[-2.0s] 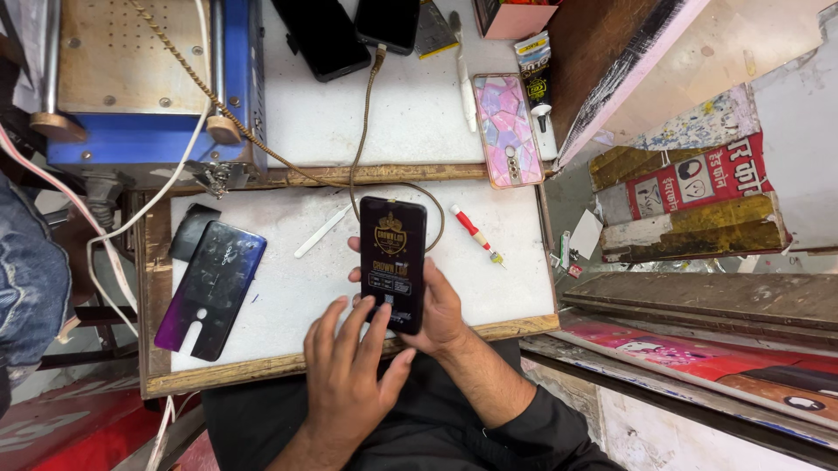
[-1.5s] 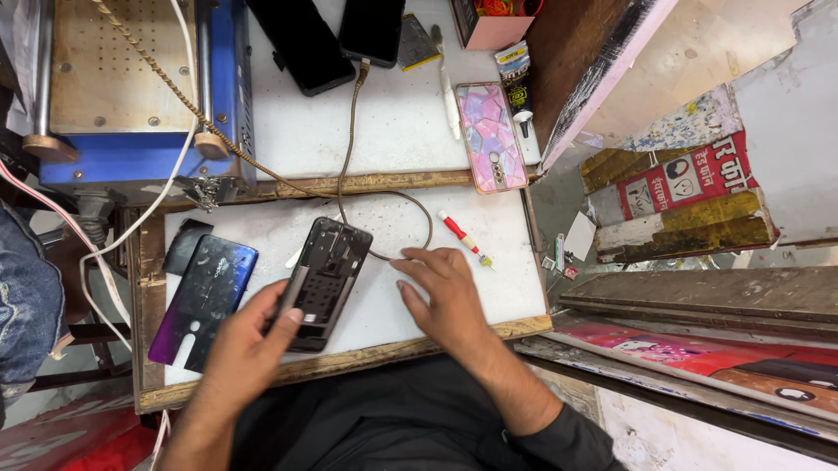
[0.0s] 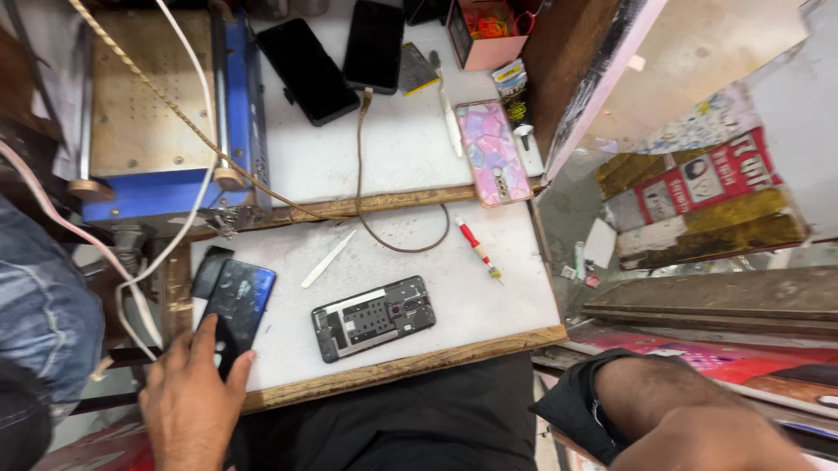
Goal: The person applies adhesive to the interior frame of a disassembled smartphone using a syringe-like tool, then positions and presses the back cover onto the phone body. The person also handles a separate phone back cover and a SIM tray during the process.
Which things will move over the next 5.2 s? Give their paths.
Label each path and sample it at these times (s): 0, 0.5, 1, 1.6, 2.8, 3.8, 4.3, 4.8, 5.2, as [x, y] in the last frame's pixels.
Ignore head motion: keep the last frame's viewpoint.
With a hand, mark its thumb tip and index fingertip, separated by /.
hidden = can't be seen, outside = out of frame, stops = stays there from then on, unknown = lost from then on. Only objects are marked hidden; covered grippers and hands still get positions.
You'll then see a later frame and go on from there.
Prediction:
phone back cover, blue-purple with black inside: [236, 311] [221, 308] [318, 326] [361, 343] [391, 329] [398, 323] [395, 325] [393, 324] [395, 330]
left hand: [245, 359]/[198, 320] [198, 348]/[192, 338] [288, 360]/[298, 344] [316, 386]/[304, 377] [365, 319]/[365, 336] [261, 346]/[226, 333] [255, 329]/[230, 323] [334, 329]/[326, 310] [364, 343]/[359, 335]

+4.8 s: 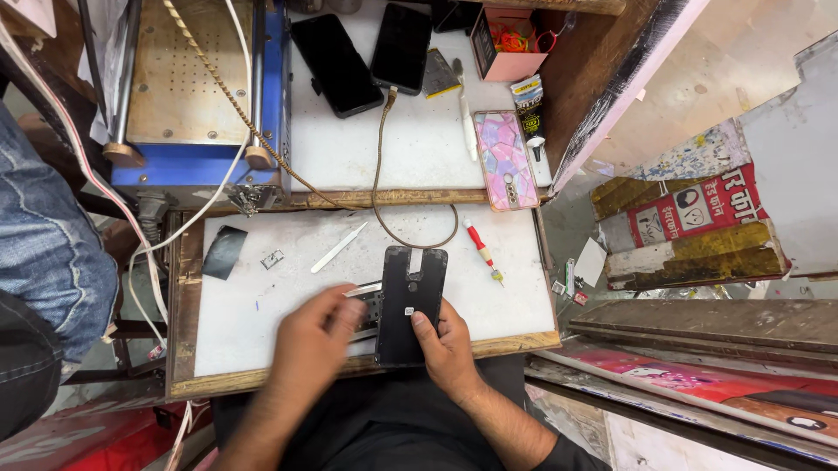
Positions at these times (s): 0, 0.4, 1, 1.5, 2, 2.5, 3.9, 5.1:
phone back cover, blue-purple with black inside: [410, 306] [412, 312] [402, 313] [408, 313] [407, 331] [417, 331] [406, 337] [378, 329]
left hand: [351, 307]/[344, 288] [380, 323]/[375, 315] [373, 329]/[359, 330] [285, 323]/[282, 295] [381, 315]/[379, 311] [385, 322]/[391, 297] [381, 325]/[380, 314] [375, 353]/[387, 339]
right hand: [417, 315]/[407, 301] [415, 319]/[408, 306] [406, 323]/[400, 311] [412, 323]/[403, 310] [405, 338]/[399, 330] [416, 332]/[407, 324] [409, 338]/[401, 332] [409, 344]/[395, 304]

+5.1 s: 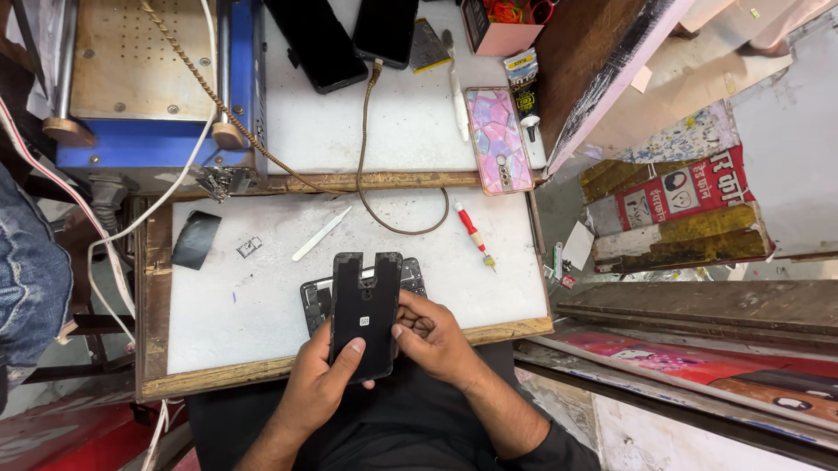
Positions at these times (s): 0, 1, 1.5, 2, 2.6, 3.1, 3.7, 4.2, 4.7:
phone back cover, blue-purple with black inside: [364, 315] [328, 315] [269, 314] [304, 317] [279, 327] [279, 348] [342, 346] [365, 367] [367, 366]
left hand: [360, 340]/[372, 326] [343, 351]/[361, 317] [296, 326]/[311, 289] [331, 329]/[355, 305] [303, 340]/[332, 302] [324, 347]/[313, 298] [357, 369]/[367, 335] [368, 382]/[390, 364] [326, 364]/[395, 347]
right hand: [396, 331]/[381, 289] [380, 336]/[369, 290] [382, 327]/[370, 304] [383, 330]/[380, 330] [371, 361]/[365, 371] [354, 369]/[351, 377] [371, 329]/[372, 312] [389, 318]/[392, 304] [399, 317]/[389, 304]

